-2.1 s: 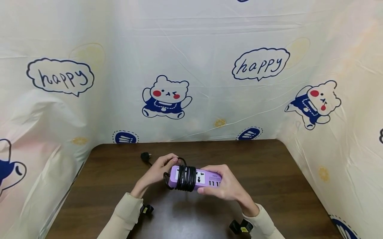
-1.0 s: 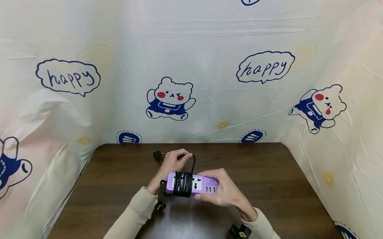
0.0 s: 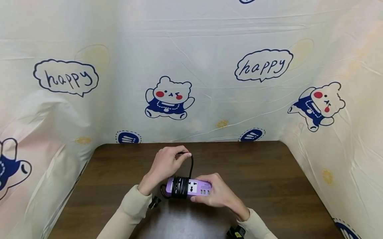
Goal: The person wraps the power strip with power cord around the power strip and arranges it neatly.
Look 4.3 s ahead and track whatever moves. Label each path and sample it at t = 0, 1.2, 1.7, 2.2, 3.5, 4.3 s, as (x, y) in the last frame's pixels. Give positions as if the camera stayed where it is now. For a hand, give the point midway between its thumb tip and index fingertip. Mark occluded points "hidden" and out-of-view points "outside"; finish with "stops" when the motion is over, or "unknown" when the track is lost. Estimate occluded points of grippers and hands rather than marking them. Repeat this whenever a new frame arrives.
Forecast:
purple power strip with black cord: (189, 188) (197, 173) (200, 167) (201, 163) (209, 156) (201, 161)
left hand: (185, 156) (189, 168) (191, 174) (188, 177) (180, 187) (185, 189)
right hand: (185, 194) (194, 179) (197, 175) (198, 171) (207, 163) (199, 168)

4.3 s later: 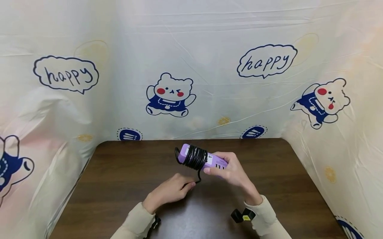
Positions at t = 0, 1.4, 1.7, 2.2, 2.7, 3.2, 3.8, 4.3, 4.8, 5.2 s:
purple power strip with black cord: (202, 159) (192, 182) (191, 181) (190, 180) (198, 168) (200, 162) (200, 165) (200, 172) (201, 174) (201, 175)
left hand: (186, 187) (183, 159) (182, 160) (187, 163) (191, 166) (193, 176) (192, 186) (191, 193) (195, 192) (194, 180)
right hand: (200, 166) (190, 188) (188, 188) (187, 187) (192, 175) (198, 169) (198, 170) (197, 177) (199, 180) (198, 181)

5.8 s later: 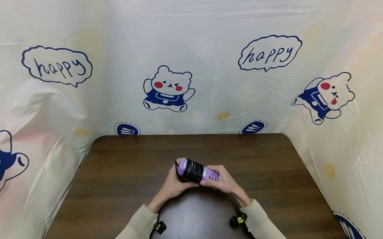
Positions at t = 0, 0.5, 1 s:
left hand: (187, 173) (188, 181) (180, 180)

